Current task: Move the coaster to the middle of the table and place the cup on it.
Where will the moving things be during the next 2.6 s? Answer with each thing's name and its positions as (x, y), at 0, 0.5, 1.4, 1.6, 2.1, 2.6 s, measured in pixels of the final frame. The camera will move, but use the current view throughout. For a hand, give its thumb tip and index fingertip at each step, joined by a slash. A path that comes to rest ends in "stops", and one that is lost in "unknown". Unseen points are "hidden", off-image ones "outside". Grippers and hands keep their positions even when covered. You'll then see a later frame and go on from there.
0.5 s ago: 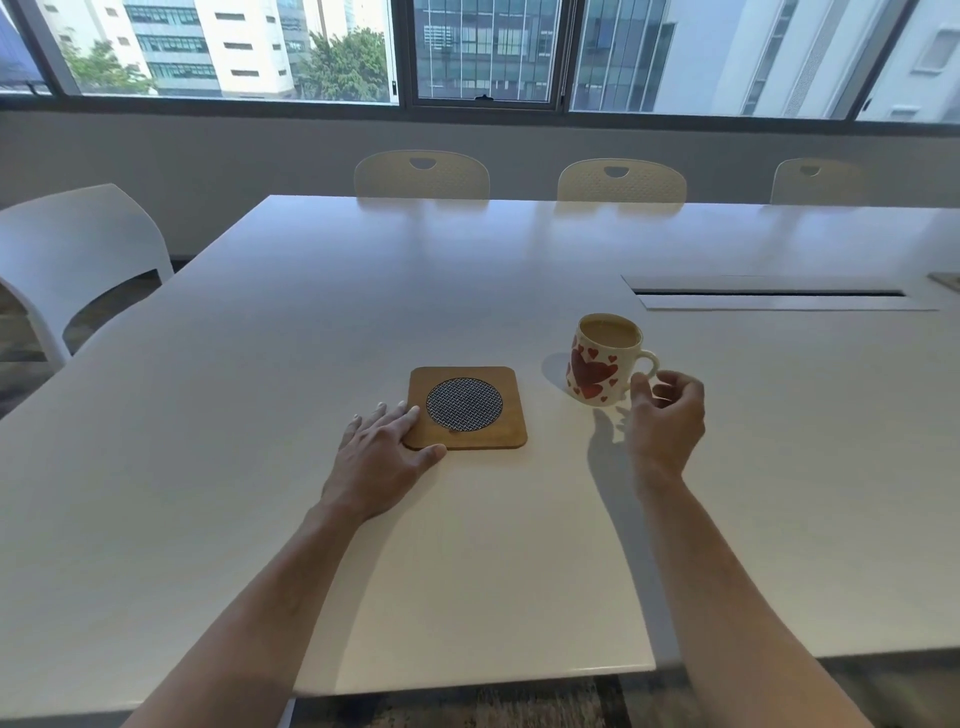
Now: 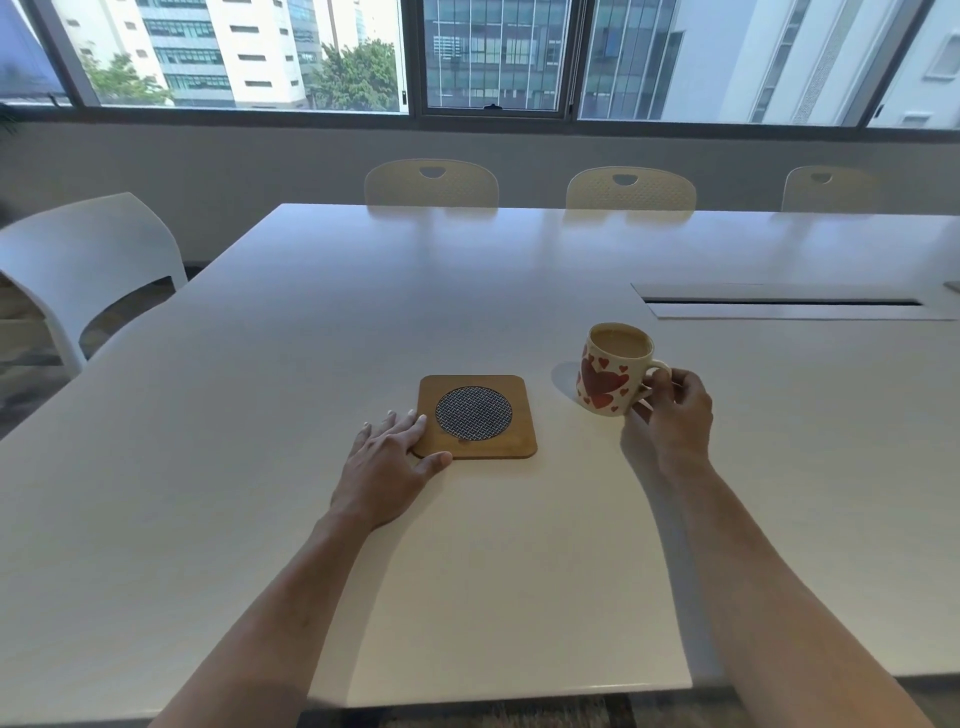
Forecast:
cream mug with red hearts: (614, 371) (613, 370) (520, 365) (496, 368) (475, 382) (476, 382)
right hand: (661, 371)/(655, 377) (661, 374)/(653, 380) (572, 361)/(563, 365) (545, 362)/(537, 364) (523, 372)/(517, 374) (527, 385)/(525, 384)

